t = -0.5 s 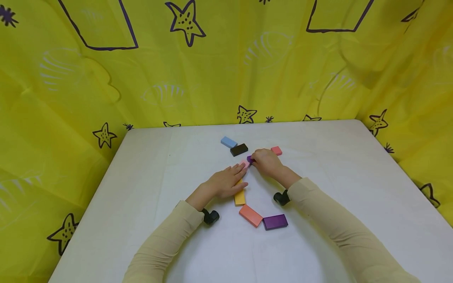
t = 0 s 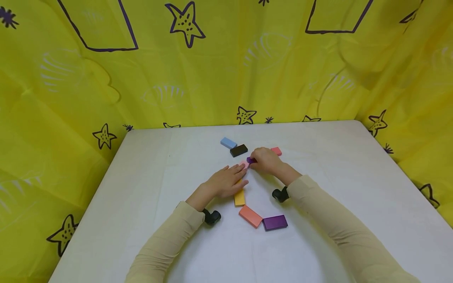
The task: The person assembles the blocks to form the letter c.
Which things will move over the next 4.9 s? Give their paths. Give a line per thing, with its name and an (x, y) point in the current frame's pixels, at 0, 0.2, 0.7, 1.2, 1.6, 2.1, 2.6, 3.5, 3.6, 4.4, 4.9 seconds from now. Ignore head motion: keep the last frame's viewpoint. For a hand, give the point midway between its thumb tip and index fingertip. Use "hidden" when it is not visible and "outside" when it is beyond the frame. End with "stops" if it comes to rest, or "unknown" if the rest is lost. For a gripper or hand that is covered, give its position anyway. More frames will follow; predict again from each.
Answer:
black block: (239, 150) (239, 150) (239, 150) (239, 150) (238, 151) (238, 151) (236, 152) (257, 144) (259, 143) (276, 141) (285, 145)
left hand: (250, 176) (251, 176) (251, 176) (252, 177) (257, 198) (274, 233) (276, 240) stops
right hand: (254, 164) (255, 163) (255, 162) (252, 153) (246, 151) (242, 152) (241, 153) (262, 144) (264, 144) (283, 142) (292, 147)

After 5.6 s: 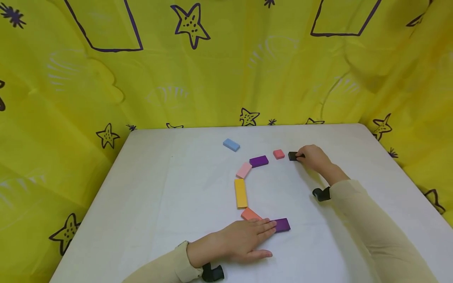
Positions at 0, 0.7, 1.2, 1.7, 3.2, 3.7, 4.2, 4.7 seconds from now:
black block: (294, 156) (295, 162) (296, 172) (296, 181) (295, 206) (295, 212) (295, 218) (294, 219)
right hand: (302, 158) (303, 165) (304, 175) (304, 184) (304, 211) (304, 217) (304, 223) (304, 224)

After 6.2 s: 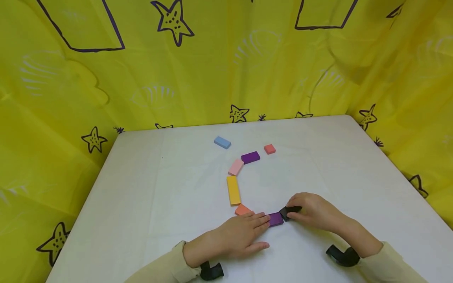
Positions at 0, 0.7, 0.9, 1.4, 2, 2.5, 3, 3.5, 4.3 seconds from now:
light blue block: (222, 142) (222, 142) (222, 142) (222, 142) (222, 142) (220, 141) (232, 141) (250, 138) (272, 139)
left hand: (273, 235) (270, 217) (264, 204) (250, 179) (247, 172) unknown
right hand: (291, 215) (279, 185) (271, 175) (255, 158) (240, 144) (227, 146) (241, 144) (260, 142) (281, 142)

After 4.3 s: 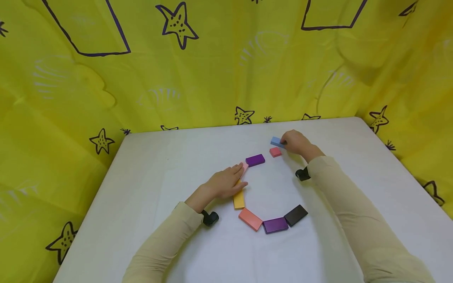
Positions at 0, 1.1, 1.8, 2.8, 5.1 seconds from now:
light blue block: (277, 142) (286, 149) (288, 155) (286, 162) (273, 158)
left hand: (249, 176) (257, 169) unknown
right hand: (287, 145) (296, 152) (299, 159) (297, 166) (283, 162)

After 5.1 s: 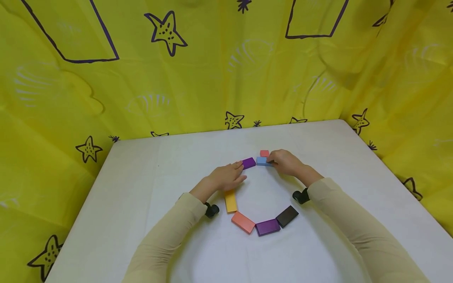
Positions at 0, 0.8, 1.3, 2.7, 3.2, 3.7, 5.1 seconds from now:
small coral pink square block: (264, 153) (264, 153) (264, 153) (264, 152) (273, 152) (284, 159) (295, 179)
right hand: (273, 164) (271, 163) (271, 164) (266, 154) (275, 154) (285, 159) (297, 181)

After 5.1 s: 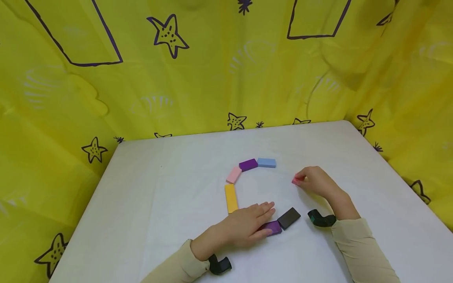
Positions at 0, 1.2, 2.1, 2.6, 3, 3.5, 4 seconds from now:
small coral pink square block: (297, 181) (296, 190) (298, 199) (298, 202) stops
left hand: (277, 221) (287, 237) (286, 236) unknown
right hand: (299, 183) (302, 193) (301, 203) (301, 206) stops

